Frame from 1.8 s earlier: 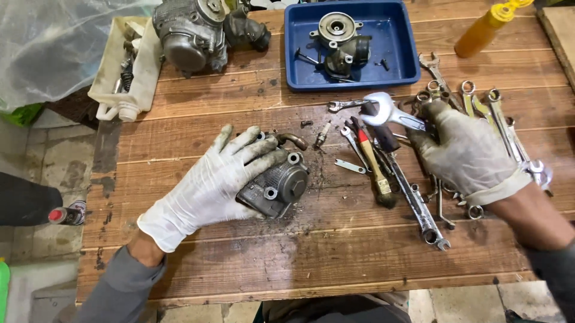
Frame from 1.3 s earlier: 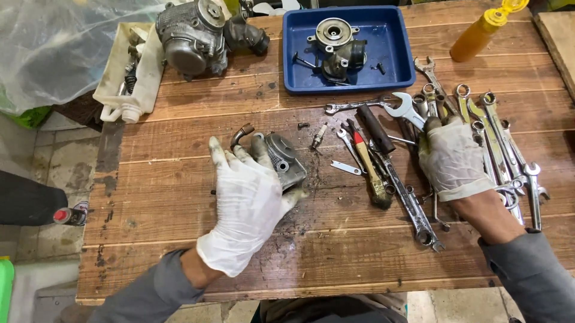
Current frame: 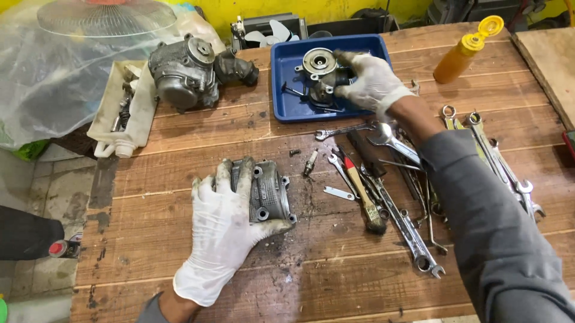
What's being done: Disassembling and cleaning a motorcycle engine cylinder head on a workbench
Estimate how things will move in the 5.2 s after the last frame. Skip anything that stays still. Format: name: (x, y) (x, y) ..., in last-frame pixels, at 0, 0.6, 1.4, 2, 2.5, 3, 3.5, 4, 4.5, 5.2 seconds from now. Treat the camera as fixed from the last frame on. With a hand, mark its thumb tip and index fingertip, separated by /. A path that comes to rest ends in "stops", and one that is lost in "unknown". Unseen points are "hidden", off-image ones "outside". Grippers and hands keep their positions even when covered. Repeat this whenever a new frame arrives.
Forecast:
grey metal cylinder head: (261, 191) (257, 185) (255, 196) (261, 210) (267, 208) stops
round metal valve cap: hidden (339, 83) (351, 123) (298, 219) (289, 225) stops
left hand: (290, 227)/(246, 160) (293, 212)/(238, 154) (253, 208)/(226, 165) (259, 209)/(234, 157) (273, 191)/(265, 157) stops
right hand: (333, 94)/(335, 55) (333, 92)/(335, 76) (343, 139)/(341, 119) (282, 236)/(277, 189) (288, 241)/(291, 207) (288, 241)/(293, 210) (286, 244)/(289, 205) (284, 245)/(285, 207) (287, 248)/(290, 202) (287, 245)/(292, 197)

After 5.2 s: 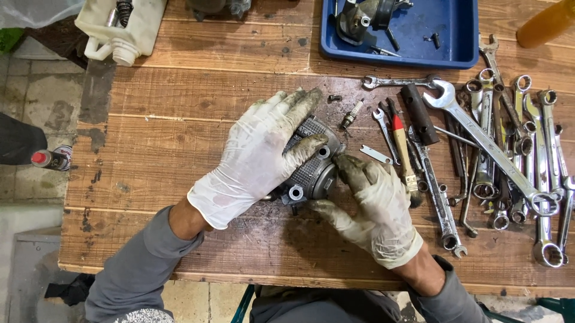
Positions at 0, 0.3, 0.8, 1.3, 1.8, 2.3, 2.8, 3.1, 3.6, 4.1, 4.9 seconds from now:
grey metal cylinder head: (305, 161) (305, 161) (305, 161) (305, 160) (305, 160) (304, 160) (305, 161) (305, 160) (322, 159) (318, 164) (294, 156)
round metal valve cap: (325, 182) (324, 183) (325, 182) (323, 184) (325, 181) (325, 182) (325, 184) (324, 184) (326, 184) (321, 197) (308, 192)
left hand: (319, 146)/(311, 99) (319, 146)/(309, 100) (319, 145)/(309, 100) (319, 144)/(310, 99) (319, 144)/(308, 101) (320, 143)/(310, 98) (318, 144)/(308, 99) (320, 143)/(311, 99) (322, 169)/(303, 97) (312, 149)/(306, 108) (308, 216)/(305, 132)
right hand: (318, 205)/(339, 153) (318, 202)/(334, 160) (316, 209)/(343, 157) (313, 206)/(332, 153) (317, 205)/(339, 157) (315, 209)/(343, 157) (315, 203)/(334, 159) (317, 205)/(338, 160) (315, 203)/(339, 157) (411, 168)/(437, 143) (481, 150)/(495, 152)

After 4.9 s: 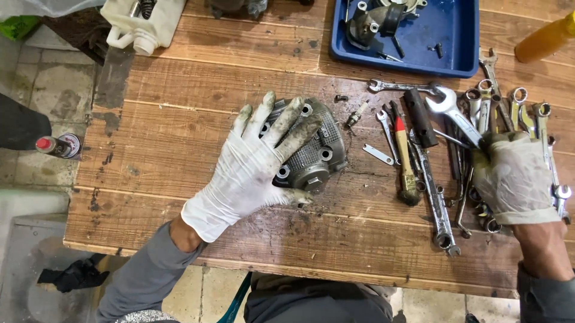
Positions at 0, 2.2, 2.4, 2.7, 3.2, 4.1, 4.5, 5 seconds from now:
grey metal cylinder head: (301, 145) (269, 132) (287, 143) (302, 145) (301, 145) (301, 144) (301, 143) (306, 149)
large silver combination wrench: (485, 151) (289, 78) (313, 81) (394, 92) (414, 99) (422, 114) (420, 113) (482, 127)
round metal valve cap: (313, 180) hidden (299, 183) (311, 180) (311, 181) (313, 181) stops
left hand: (311, 205)/(313, 122) (276, 146)/(268, 104) (323, 196)/(312, 122) (323, 205)/(308, 130) (321, 206)/(305, 131) (320, 196)/(307, 129) (320, 197)/(307, 127) (314, 210)/(298, 132)
right hand: (478, 152)/(492, 155) (264, 46)/(290, 31) (305, 86)/(345, 90) (378, 94)/(410, 119) (392, 112)/(403, 131) (391, 140)/(400, 140) (381, 135)/(403, 141) (441, 130)/(449, 128)

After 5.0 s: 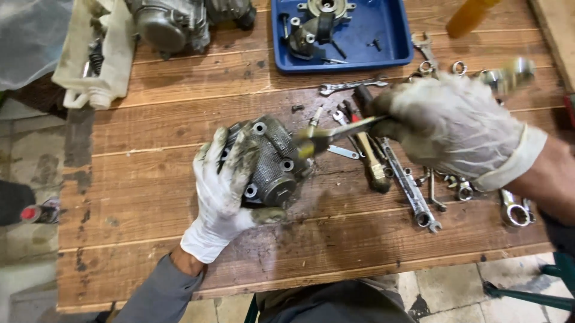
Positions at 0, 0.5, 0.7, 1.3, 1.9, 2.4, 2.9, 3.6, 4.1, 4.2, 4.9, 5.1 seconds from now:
grey metal cylinder head: (264, 163) (263, 163) (258, 162) (258, 162) (266, 160) (266, 162) (265, 165) (272, 173) (273, 177) (274, 176) (280, 174) (282, 175)
large silver combination wrench: (413, 109) (437, 125) (429, 130) (427, 129) (425, 130) (411, 140) stops
round metal valve cap: (281, 191) (281, 192) (277, 193) (277, 193) (283, 192) (283, 191) (277, 195) (264, 209) (260, 212) (258, 212) (261, 209) (264, 210)
left hand: (284, 219)/(250, 151) (244, 205)/(216, 144) (180, 182)/(175, 133) (207, 165)/(206, 126) (234, 162)/(203, 118) (233, 154)/(212, 118) (236, 151)/(220, 115) (234, 145)/(220, 116) (234, 139)/(238, 132) (234, 142)/(242, 138) (246, 139)/(254, 138) (233, 134)/(249, 138)
right hand: (379, 119)/(387, 116) (430, 129)/(430, 117) (420, 127)/(423, 118) (417, 128)/(422, 132) (417, 127)/(427, 124) (305, 179)/(302, 144) (283, 203)/(287, 169) (288, 222)/(296, 195) (295, 225)/(301, 203) (290, 224)/(298, 205) (313, 220)/(319, 201) (345, 177)/(342, 173)

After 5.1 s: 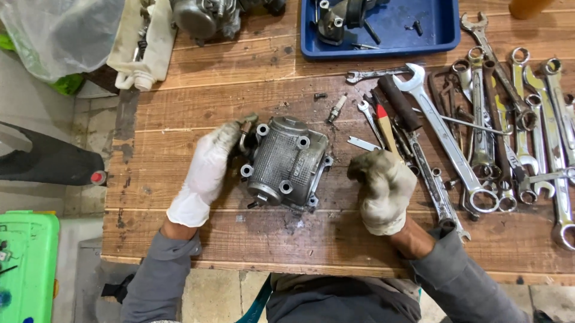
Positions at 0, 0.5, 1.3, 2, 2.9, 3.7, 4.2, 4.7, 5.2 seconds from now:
grey metal cylinder head: (287, 163) (283, 162) (253, 148) (259, 148) (263, 162) (266, 172) (264, 170) (255, 167) (245, 162)
round metal valve cap: (264, 195) (271, 196) (285, 166) (293, 163) (292, 140) hidden hidden hidden hidden
left hand: (243, 120)/(261, 124) (245, 122)/(251, 121) (217, 180)/(205, 120) (248, 198)/(224, 127) (218, 181)/(223, 126) (250, 186)/(239, 138) (247, 196)/(229, 154) (261, 191)/(247, 116) (226, 192)/(233, 111)
right hand: (363, 173)/(362, 169) (299, 203)/(320, 182) (284, 147)/(274, 131) (268, 191)/(286, 128) (271, 212)/(286, 151) (261, 131)/(262, 125) (240, 125)/(239, 119) (278, 88)/(277, 69) (340, 34)/(338, 9)

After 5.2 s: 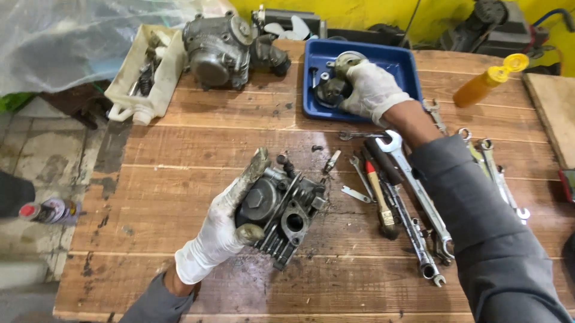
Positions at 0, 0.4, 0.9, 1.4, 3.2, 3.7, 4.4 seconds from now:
grey metal cylinder head: (277, 208) (274, 211) (270, 223) (265, 224) (294, 191) (306, 178) (299, 197)
intake manifold elbow with black rubber boot: (334, 91) (346, 80) (345, 203) (291, 246) (293, 245) (301, 234) (260, 249)
left hand: (265, 238)/(264, 159) (263, 242)/(252, 163) (277, 265)/(259, 183) (290, 266)/(269, 188) (282, 235)/(268, 206) (289, 218)/(283, 187) (278, 248)/(239, 189)
right hand: (338, 99)/(336, 80) (352, 84)/(357, 62) (355, 229)/(370, 180) (301, 262)/(297, 225) (332, 102)/(335, 99) (333, 103)/(335, 102) (333, 106)/(334, 106)

